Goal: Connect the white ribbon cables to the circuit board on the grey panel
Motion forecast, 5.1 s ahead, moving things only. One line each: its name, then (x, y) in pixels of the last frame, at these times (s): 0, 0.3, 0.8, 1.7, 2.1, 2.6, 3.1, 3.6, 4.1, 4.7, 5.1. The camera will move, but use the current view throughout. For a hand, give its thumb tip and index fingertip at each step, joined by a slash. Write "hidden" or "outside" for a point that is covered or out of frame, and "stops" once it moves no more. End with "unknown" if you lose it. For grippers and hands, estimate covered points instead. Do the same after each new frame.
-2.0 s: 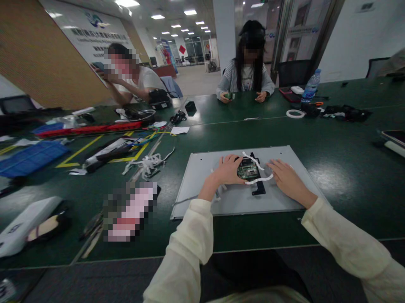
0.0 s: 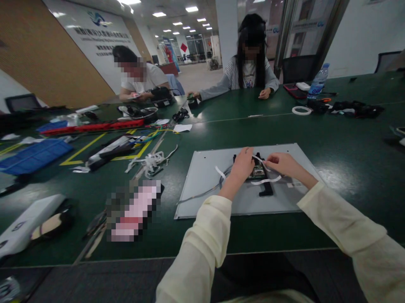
left hand: (251, 160)/(255, 149) (251, 160)/(254, 149) (251, 160)/(254, 147) (252, 160)/(256, 159) stops
right hand: (264, 163)/(268, 166) (263, 163)/(264, 162) (264, 157)/(266, 158) (266, 159)/(263, 154) (267, 161)/(266, 155) (272, 163)/(272, 153) (264, 164)/(258, 158) (262, 170)/(260, 159) (262, 177)/(259, 160) (260, 179)/(259, 161) (269, 164)/(266, 157)

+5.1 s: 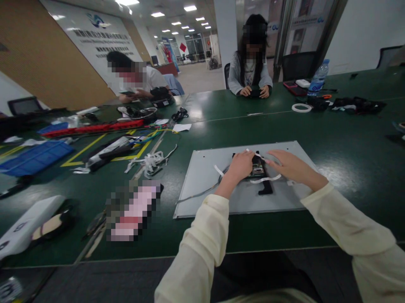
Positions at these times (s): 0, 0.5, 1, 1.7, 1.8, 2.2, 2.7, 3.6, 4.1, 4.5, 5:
white ribbon strip: (266, 178) (266, 179) (271, 184) (275, 188) (274, 188) (270, 187) (268, 185) hidden hidden (271, 182) (271, 182)
left hand: (251, 160)/(257, 155) (250, 159)/(254, 153) (251, 159)/(254, 153) (268, 172)/(262, 186) (267, 178)/(261, 189) (260, 179)/(259, 185) (262, 183)/(255, 184) (216, 160)/(213, 167) (215, 165)/(216, 166) (215, 160)/(213, 161) (222, 162)/(217, 156)
right hand: (268, 162)/(266, 155) (272, 174)/(275, 176) (277, 172)/(272, 172) (278, 171)/(273, 170) (276, 173)/(272, 172) (275, 177)/(272, 174) (274, 179)/(276, 172) (245, 177)/(237, 170) (232, 181)/(226, 173) (232, 181)/(226, 173) (224, 174)/(222, 165)

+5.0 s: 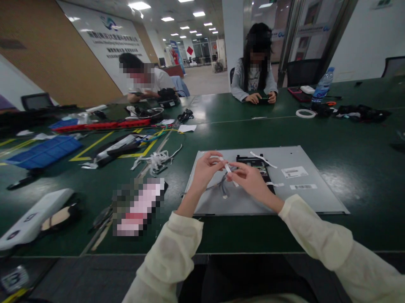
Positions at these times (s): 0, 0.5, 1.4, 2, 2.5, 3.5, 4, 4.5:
white ribbon strip: (228, 169) (228, 167) (226, 168) (227, 163) (227, 163) (222, 175) stops
left hand: (227, 162)/(222, 157) (227, 161)/(222, 157) (220, 161)/(220, 159) (225, 183)/(229, 177) (217, 181)/(225, 177) (216, 180)/(223, 171) (220, 175)/(223, 176) (223, 173)/(225, 167)
right hand: (229, 174)/(227, 166) (232, 172)/(231, 173) (236, 174)/(230, 174) (240, 170)/(232, 168) (238, 170)/(230, 167) (229, 188)/(223, 187) (228, 189)/(223, 188) (227, 194)/(221, 187)

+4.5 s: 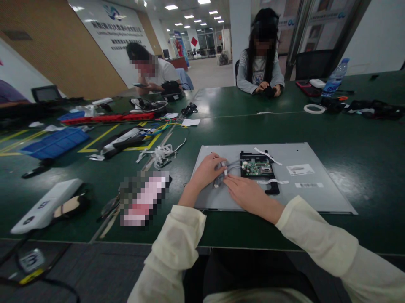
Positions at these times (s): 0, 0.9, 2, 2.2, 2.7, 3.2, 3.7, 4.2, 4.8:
left hand: (226, 168)/(228, 162) (221, 161)/(220, 151) (223, 170)/(224, 167) (223, 171)/(224, 167) (224, 171)/(226, 160) (223, 169)/(227, 161) (224, 170)/(227, 160) (220, 164)/(224, 155) (207, 184)/(207, 181)
right hand: (229, 189)/(223, 182) (228, 194)/(224, 187) (228, 196)/(221, 188) (229, 196)/(222, 189) (228, 196)/(223, 190) (229, 195)/(223, 189) (230, 195)/(225, 191) (229, 196)/(224, 192) (226, 202)/(222, 192)

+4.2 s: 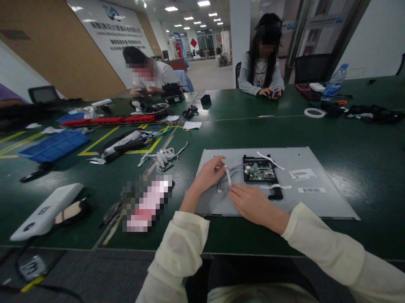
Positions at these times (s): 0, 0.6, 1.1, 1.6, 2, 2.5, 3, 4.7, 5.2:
grey flat panel: (268, 181) (268, 181) (269, 183) (281, 175) (317, 173) (345, 163) (353, 163) (368, 170) (368, 170)
circuit board in black bracket with grey wires: (261, 172) (261, 172) (261, 172) (271, 162) (303, 157) (348, 158) (358, 157) hidden hidden
white ribbon strip: (228, 176) (330, 141) (330, 141) (330, 141) (330, 141) (330, 141) (330, 141) (330, 141) (330, 125)
left hand: (225, 168)/(228, 160) (212, 189)/(212, 186) (200, 197)/(198, 185) (205, 201)/(204, 187) (206, 202)/(205, 189) (207, 203)/(207, 190) (207, 204)/(207, 191) (210, 204)/(212, 196) (210, 204)/(214, 197)
right hand: (234, 201)/(229, 197) (231, 207)/(227, 197) (229, 218)/(220, 197) (235, 190)/(231, 173) (258, 164)/(260, 153) (296, 147)/(301, 143) (307, 154)/(311, 146) unknown

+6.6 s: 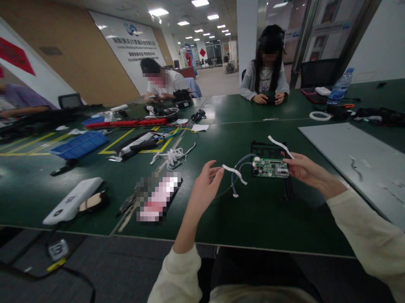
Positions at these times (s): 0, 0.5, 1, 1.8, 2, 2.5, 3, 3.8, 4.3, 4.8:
circuit board in black bracket with grey wires: (271, 167) (261, 174) (262, 173) (265, 171) (265, 172) (263, 174) (258, 179) (259, 179) (260, 180) hidden
white ribbon strip: (281, 146) (271, 155) (272, 155) (276, 152) (276, 152) (273, 155) (267, 163) stops
white ribbon strip: (355, 166) (355, 166) (355, 166) (355, 166) (355, 166) (355, 166) (355, 166) (355, 166) (353, 161) (300, 141)
white ribbon strip: (235, 173) (225, 176) (226, 174) (232, 176) (232, 176) (229, 179) (230, 194) stops
left hand: (222, 171)/(218, 162) (226, 169)/(222, 163) (223, 163)/(219, 159) (234, 173)/(238, 175) (235, 174)/(238, 176) (226, 166)/(228, 162) (262, 198)/(264, 158) unknown
right hand: (284, 162)/(281, 154) (274, 170)/(270, 163) (275, 170)/(272, 163) (279, 168)/(276, 161) (278, 168)/(276, 161) (275, 170)/(273, 163) (264, 173)/(262, 165) (350, 153)/(358, 150) (359, 162)/(363, 165) (310, 151)/(306, 152)

